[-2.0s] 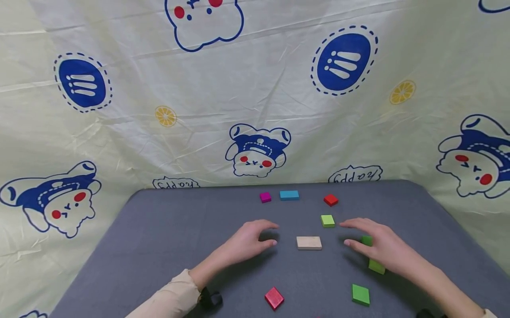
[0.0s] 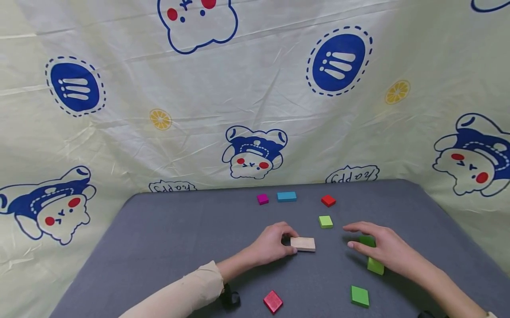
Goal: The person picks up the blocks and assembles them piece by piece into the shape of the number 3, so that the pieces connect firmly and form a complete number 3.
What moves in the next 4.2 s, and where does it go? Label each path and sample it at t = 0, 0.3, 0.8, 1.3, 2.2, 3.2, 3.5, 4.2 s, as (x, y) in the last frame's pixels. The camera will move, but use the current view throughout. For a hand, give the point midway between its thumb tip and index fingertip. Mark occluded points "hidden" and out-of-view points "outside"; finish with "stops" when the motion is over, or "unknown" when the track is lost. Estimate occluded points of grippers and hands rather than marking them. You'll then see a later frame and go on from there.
plain wooden rectangular block: (303, 244) (293, 241) (274, 240) stops
green square block: (367, 241) (367, 241) (367, 241) (367, 241) (367, 241) (366, 242) (359, 238) (330, 240)
left hand: (305, 243) (296, 240) (279, 240) (276, 243) stops
right hand: (352, 234) (352, 234) (353, 234) (355, 234) (366, 237) (371, 242) (365, 238) (338, 238)

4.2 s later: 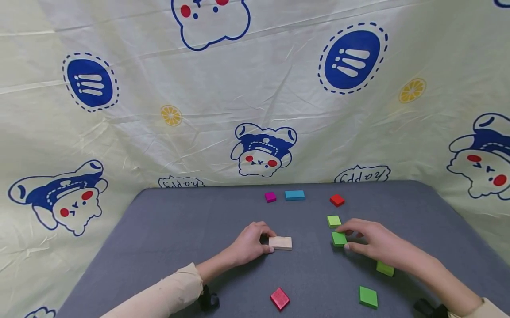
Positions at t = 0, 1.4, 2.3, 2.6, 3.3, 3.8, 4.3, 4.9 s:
green square block: (339, 239) (301, 243) stops
right hand: (347, 238) (309, 242) (305, 243) (305, 242) (327, 231) (349, 240) (366, 251) (384, 264)

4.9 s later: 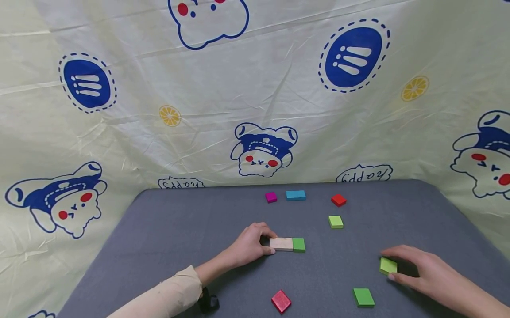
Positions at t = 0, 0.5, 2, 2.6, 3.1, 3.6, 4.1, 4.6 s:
lime green square block: (388, 266) (388, 266) (328, 242) (314, 233) (307, 231) (303, 232) (302, 232) (298, 232)
right hand: (387, 265) (392, 268) (335, 243) (323, 234) (315, 231) (312, 231) stops

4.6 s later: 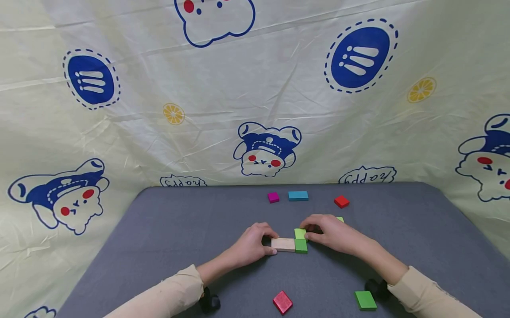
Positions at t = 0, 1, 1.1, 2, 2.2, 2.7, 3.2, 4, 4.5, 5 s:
lime green square block: (340, 220) (340, 220) (340, 220) (337, 225) (333, 228) (326, 237) (321, 249) (314, 258) (310, 261) (309, 260)
right hand: (310, 232) (328, 223) (332, 222) (344, 224) (340, 227) (333, 237) (327, 249) (320, 258) stops

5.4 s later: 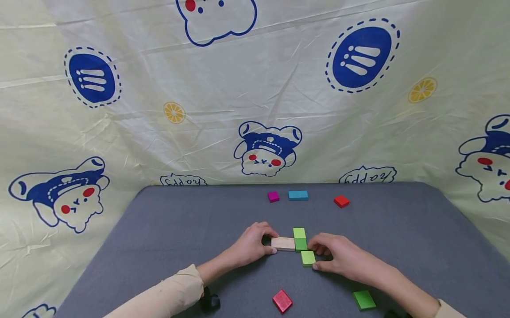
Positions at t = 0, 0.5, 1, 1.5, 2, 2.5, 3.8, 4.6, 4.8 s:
right hand: (317, 257) (315, 257) (314, 257) (314, 257) (314, 257) (314, 256) (343, 271) (368, 292) (369, 294)

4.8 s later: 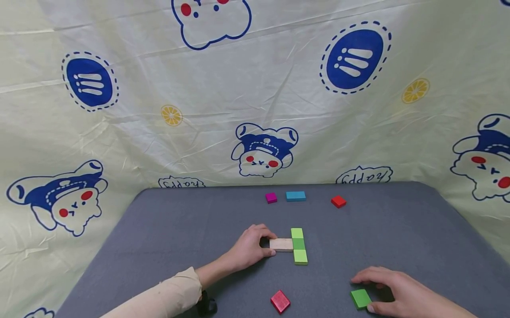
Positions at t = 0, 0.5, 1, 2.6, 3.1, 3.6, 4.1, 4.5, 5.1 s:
green square block: (361, 299) (360, 297) (349, 292) (311, 282) (304, 276) (303, 276) (303, 275) stops
right hand: (365, 293) (367, 296) (358, 293) (318, 282) (312, 279) (311, 278) (312, 278) (312, 276) (310, 274)

